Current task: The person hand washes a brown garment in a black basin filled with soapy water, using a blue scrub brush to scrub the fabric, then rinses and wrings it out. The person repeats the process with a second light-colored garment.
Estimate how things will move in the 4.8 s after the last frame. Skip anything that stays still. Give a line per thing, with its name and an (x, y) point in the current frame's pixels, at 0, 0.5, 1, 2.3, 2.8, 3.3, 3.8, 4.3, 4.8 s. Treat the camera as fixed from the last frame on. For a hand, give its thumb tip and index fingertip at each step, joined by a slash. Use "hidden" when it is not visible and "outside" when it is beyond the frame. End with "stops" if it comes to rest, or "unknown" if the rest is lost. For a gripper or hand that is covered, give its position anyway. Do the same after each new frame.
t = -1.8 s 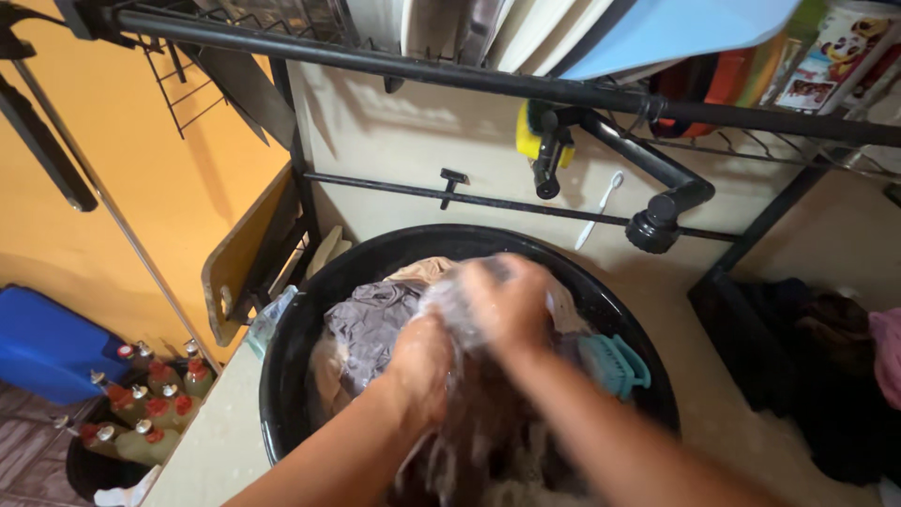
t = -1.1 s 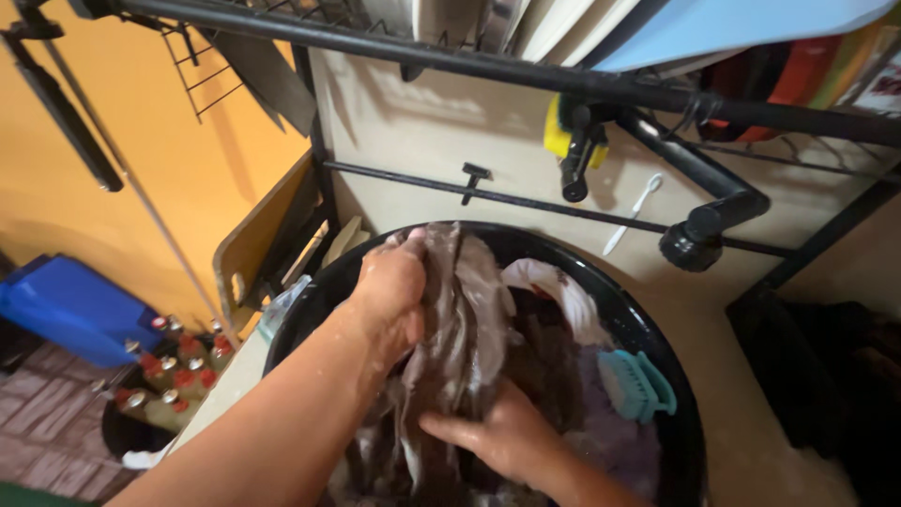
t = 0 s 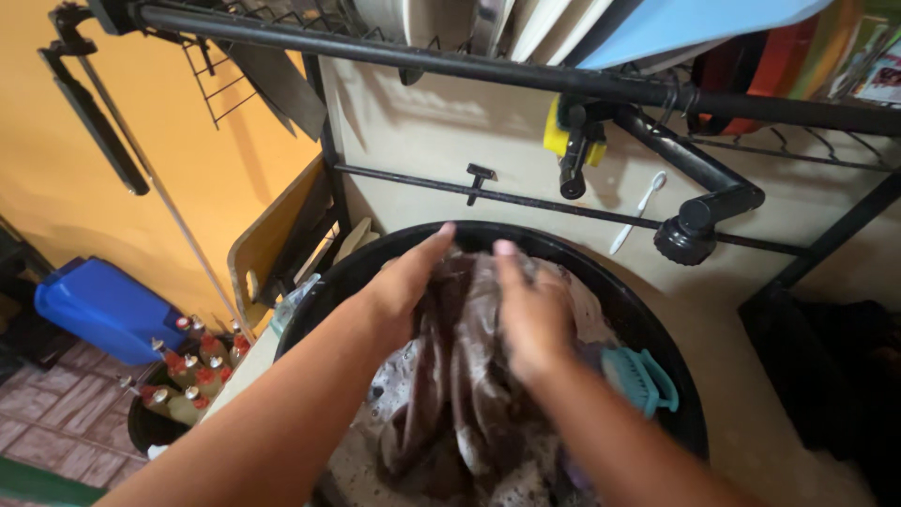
brown garment: (458, 366) (469, 320) (495, 327) (461, 343) (446, 364) (464, 349) (448, 353) (420, 367) (411, 296)
blue scrub brush: (639, 380) (639, 380) (639, 380) (639, 380) (619, 367) (366, 353) (402, 352) (626, 366) (683, 314)
left hand: (443, 248)/(458, 272) (425, 345)/(441, 365) (465, 396)/(476, 425) (308, 264)/(326, 262) (332, 332)/(344, 353) (292, 310)/(292, 317) (284, 301)/(295, 315) (324, 350)/(358, 303) (302, 241)/(359, 191)
right hand: (498, 253)/(495, 277) (547, 250)/(505, 262) (612, 225)/(557, 235) (654, 293)/(629, 295) (618, 391)/(643, 351) (388, 351)/(384, 303) (437, 367)/(422, 322) (578, 416)/(606, 370) (652, 362)/(666, 366)

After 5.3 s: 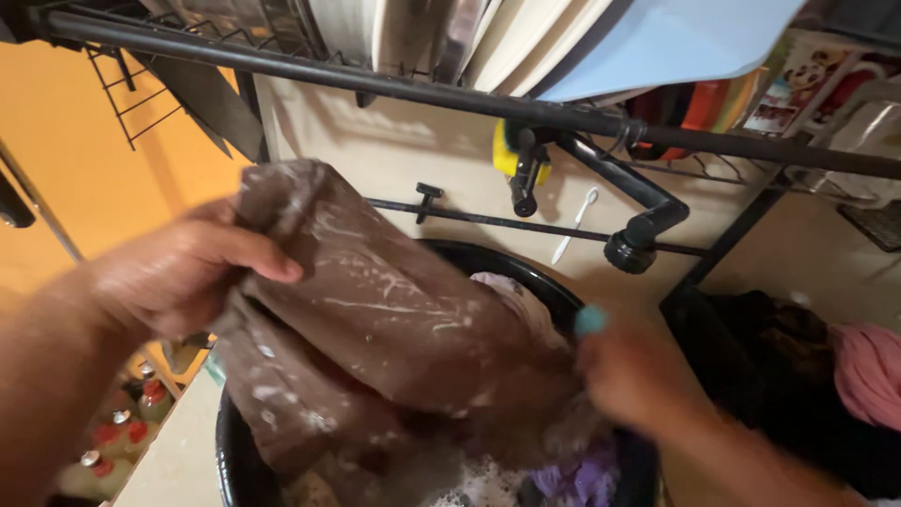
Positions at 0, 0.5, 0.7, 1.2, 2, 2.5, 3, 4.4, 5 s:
brown garment: (394, 338) (426, 355) (427, 364) (412, 353) (438, 362) (407, 365) (433, 336) (450, 341) (405, 355)
blue scrub brush: (591, 324) (432, 500) (429, 504) (423, 378) (337, 365) (520, 335) (459, 423) (321, 338) (470, 332)
left hand: (292, 270)/(327, 219) (323, 398)/(317, 385) (329, 401)/(330, 391) (296, 345)/(321, 345) (285, 284)/(309, 293) (303, 374)/(293, 287) (331, 348)/(322, 338) (309, 357)/(323, 351) (263, 323)/(290, 328)
right hand: (597, 380)/(589, 369) (462, 502)/(444, 475) outside/(436, 493) (417, 376)/(415, 339) (380, 369)/(374, 333) (532, 387)/(530, 360) (484, 425)/(462, 400) (376, 334)/(365, 312) (456, 325)/(450, 309)

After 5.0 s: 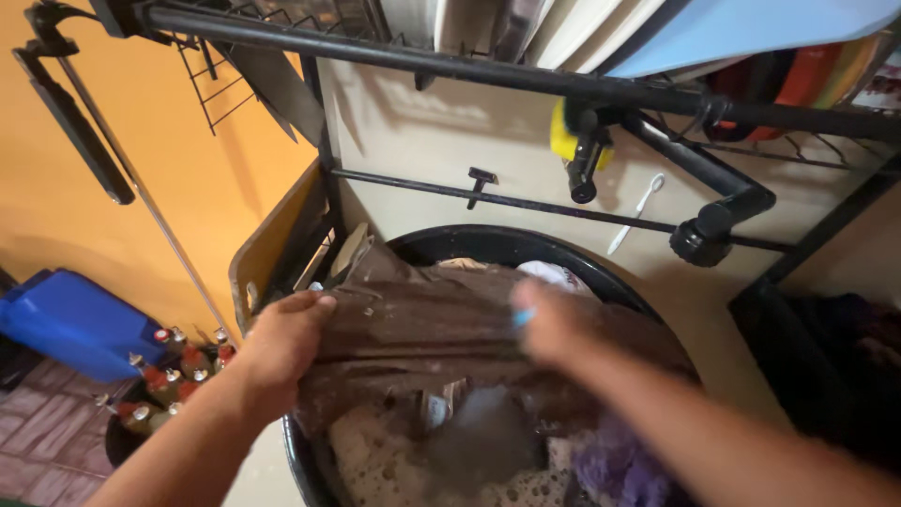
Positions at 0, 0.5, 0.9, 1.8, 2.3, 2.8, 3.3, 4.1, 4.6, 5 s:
brown garment: (458, 338) (494, 352) (515, 327) (452, 337) (527, 356) (474, 370) (463, 368) (419, 355) (466, 345) (450, 385)
blue scrub brush: (524, 320) (488, 479) (423, 338) (626, 309) (612, 473) (648, 451) (588, 421) (492, 427) (667, 325) (423, 329)
left hand: (325, 297)/(349, 304) (381, 288)/(395, 298) (363, 332)/(383, 329) (292, 300)/(290, 292) (577, 343)/(569, 302) (379, 379)/(402, 369) (486, 328)/(484, 325) (450, 303)/(437, 292) (399, 259)/(395, 267) (377, 309)/(384, 309)
right hand: (509, 312)/(503, 295) (499, 506)/(482, 460) (429, 346)/(427, 289) (617, 315)/(630, 275) (616, 477)/(606, 443) (649, 446)/(624, 417) (582, 427)/(556, 383) (517, 447)/(477, 414) (664, 331)/(645, 299) (442, 327)/(470, 291)

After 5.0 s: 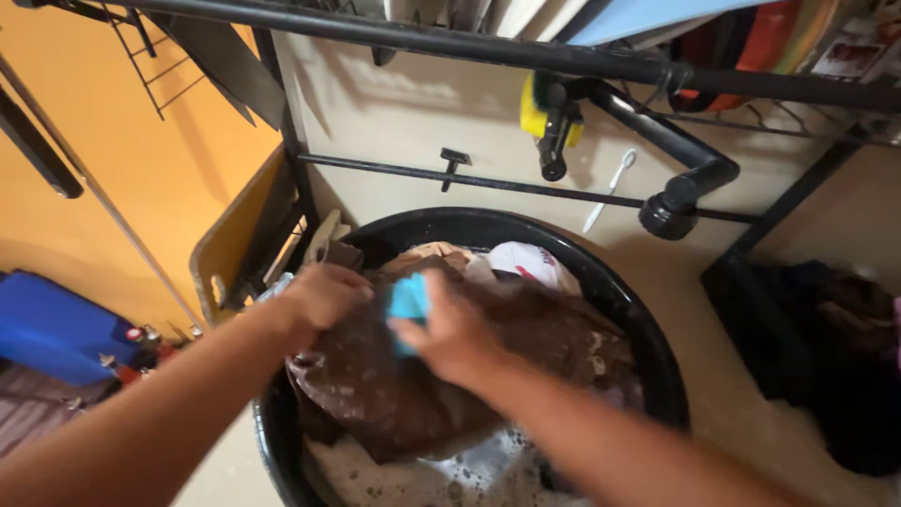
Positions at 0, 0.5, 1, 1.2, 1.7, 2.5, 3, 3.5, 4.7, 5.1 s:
brown garment: (436, 366) (393, 344) (385, 340) (386, 331) (441, 299) (388, 319) (437, 305) (428, 314) (417, 339) (386, 352)
blue scrub brush: (408, 310) (485, 285) (517, 279) (556, 328) (494, 384) (423, 274) (351, 309) (414, 308) (538, 451) (493, 502)
left hand: (361, 291)/(369, 291) (322, 281)/(330, 283) (304, 277)/(310, 283) (301, 262)/(309, 265) (404, 365)/(350, 352) (289, 317)/(310, 319) (312, 332)/(322, 336) (300, 320)/(308, 322) (399, 279)/(392, 275) (311, 323)/(304, 302)
right hand: (427, 308)/(455, 271) (451, 296)/(480, 253) (513, 299)/(529, 263) (547, 332)/(557, 307) (497, 409)/(496, 364) (439, 287)/(463, 252) (475, 318)/(487, 276) (438, 327)/(448, 283) (540, 455)/(532, 434) (503, 356)/(509, 359)

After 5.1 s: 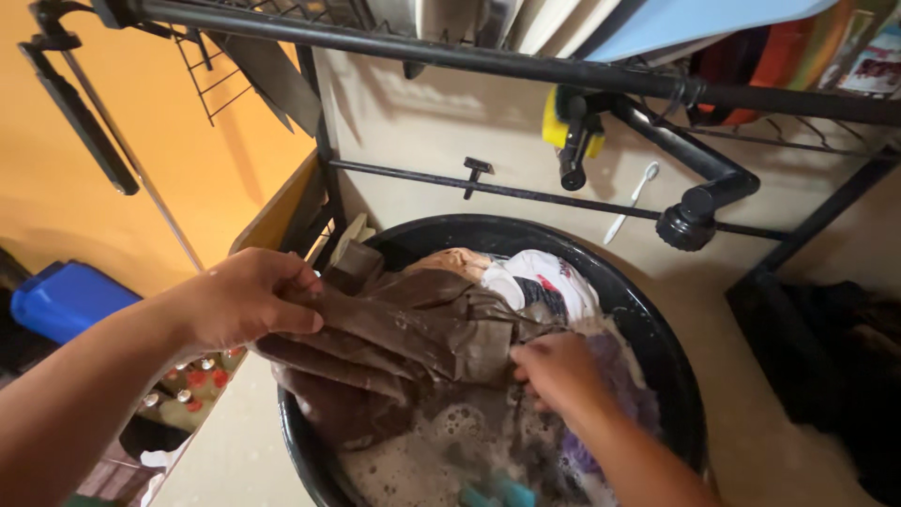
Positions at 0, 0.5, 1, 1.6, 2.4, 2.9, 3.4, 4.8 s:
brown garment: (394, 352) (416, 335) (417, 341) (403, 337) (429, 333) (390, 337) (387, 333) (375, 307)
blue scrub brush: (496, 493) (496, 493) (496, 492) (449, 408) (387, 296) (432, 279) (492, 267) (539, 293)
left hand: (323, 322)/(318, 304) (323, 346)/(310, 310) (374, 298)/(350, 299) (343, 289)/(343, 289) (350, 292)/(349, 291) (326, 310)/(326, 305) (315, 306)/(313, 305) (324, 239)/(323, 225)
right hand: (508, 358)/(515, 362) (596, 293)/(596, 292) (491, 446)/(520, 447) (467, 469)/(474, 454) (406, 315)/(409, 278) (435, 298)/(432, 268) (469, 272)/(466, 245) (537, 292)/(539, 268)

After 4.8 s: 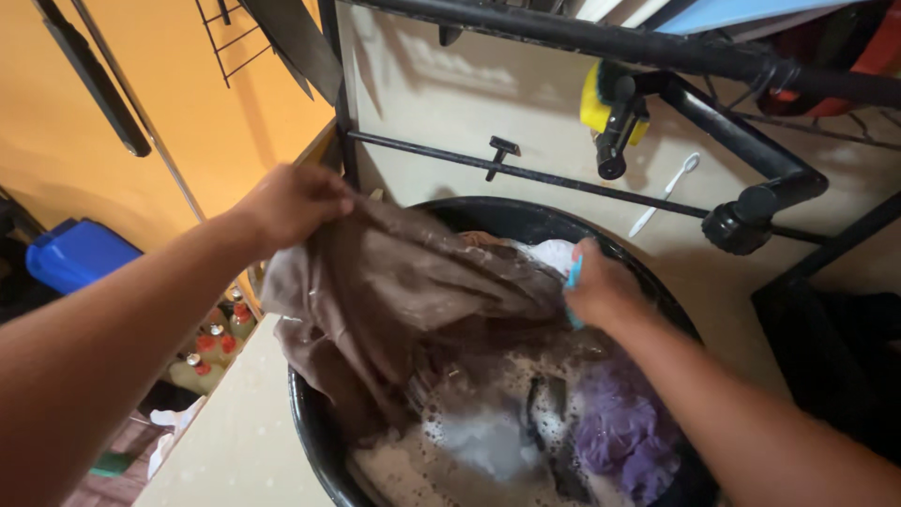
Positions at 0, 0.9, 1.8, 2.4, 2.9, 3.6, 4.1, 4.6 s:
brown garment: (394, 289) (421, 297) (411, 302) (454, 250) (467, 350) (481, 349) (497, 365) (442, 359)
blue scrub brush: (574, 286) (393, 307) (407, 319) (632, 367) (632, 367) (632, 367) (632, 367) hidden
left hand: (344, 213)/(343, 197) (336, 319)/(316, 310) (256, 237)/(297, 241) (429, 155)/(450, 137) (503, 296)/(558, 317) (500, 379)/(476, 362) (536, 403)/(545, 432) (510, 359)/(539, 375)
right hand: (567, 283)/(571, 258) (410, 324)/(409, 272) (436, 334)/(429, 284) (518, 359)/(512, 307) (487, 327)/(479, 330) (517, 425)/(531, 378) (611, 390)/(594, 387) (481, 324)/(484, 370)

